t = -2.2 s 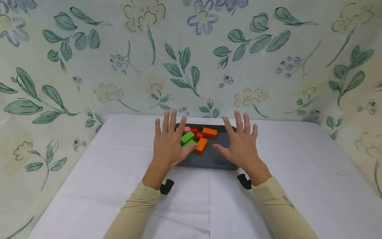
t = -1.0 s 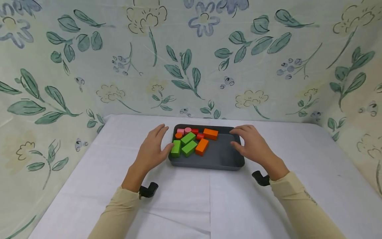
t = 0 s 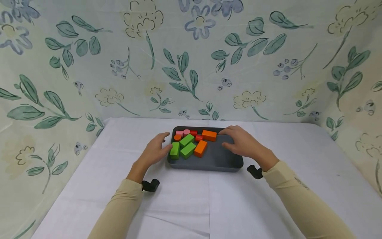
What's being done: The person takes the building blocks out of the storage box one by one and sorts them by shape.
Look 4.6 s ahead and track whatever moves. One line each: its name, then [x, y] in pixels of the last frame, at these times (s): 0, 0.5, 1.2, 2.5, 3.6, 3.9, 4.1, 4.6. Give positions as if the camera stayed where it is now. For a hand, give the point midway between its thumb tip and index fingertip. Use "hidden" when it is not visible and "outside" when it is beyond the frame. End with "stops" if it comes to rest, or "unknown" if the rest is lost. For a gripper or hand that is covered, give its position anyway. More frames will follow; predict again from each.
orange rectangular block: [209, 135] [209, 135] [209, 135] [208, 138] [230, 130] [247, 130] [248, 133] [248, 137]
right hand: [224, 140] [218, 140] [213, 139] [210, 138] [232, 129] [249, 131] [251, 134] [252, 137]

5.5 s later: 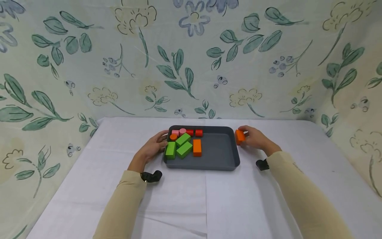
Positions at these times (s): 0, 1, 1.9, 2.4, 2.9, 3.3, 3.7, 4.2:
right hand: [243, 136] [244, 135] [218, 125] [203, 137] [197, 146] [197, 148] [198, 147] [199, 145]

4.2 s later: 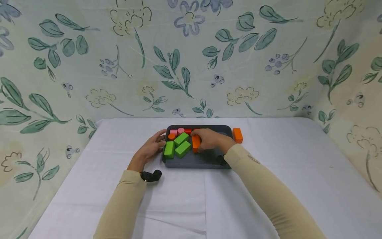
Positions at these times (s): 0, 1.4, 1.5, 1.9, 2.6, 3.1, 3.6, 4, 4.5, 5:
orange rectangular block: [196, 143] [225, 130] [229, 129] [243, 124] [251, 131] [247, 134] stops
right hand: [197, 144] [228, 130] [232, 128] [244, 123] [253, 131] [250, 134] stops

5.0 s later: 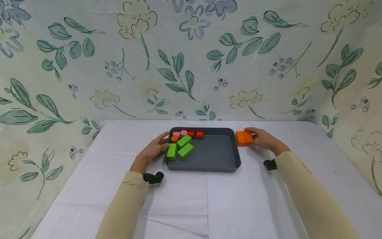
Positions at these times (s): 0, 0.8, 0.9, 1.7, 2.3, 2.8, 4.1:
green rectangular block: [186, 151] [186, 151] [186, 151] [186, 151] [183, 152] [193, 151] [197, 145]
right hand: [251, 138] [235, 123] [228, 125] [190, 145] [186, 153] [194, 151] [198, 145]

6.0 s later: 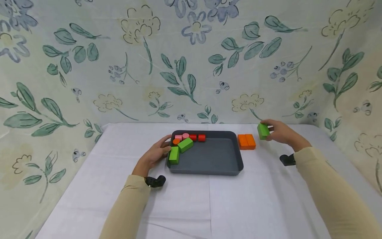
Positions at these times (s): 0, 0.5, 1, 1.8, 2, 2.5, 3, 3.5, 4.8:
green rectangular block: [263, 131] [263, 136] [261, 141] [258, 142] stops
right hand: [267, 131] [266, 137] [265, 141] [262, 142] [261, 142] [260, 142] [253, 126] [224, 127] [178, 152]

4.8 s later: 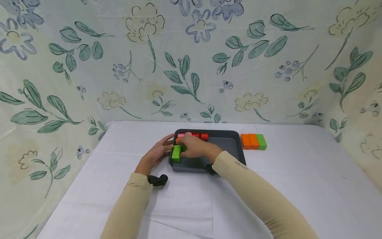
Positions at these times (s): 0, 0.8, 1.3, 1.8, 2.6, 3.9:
green rectangular block: [177, 153] [179, 154] [182, 151] [192, 147] [197, 144] [262, 130]
right hand: [181, 151] [181, 157] [182, 153] [192, 146] [197, 144] [265, 130]

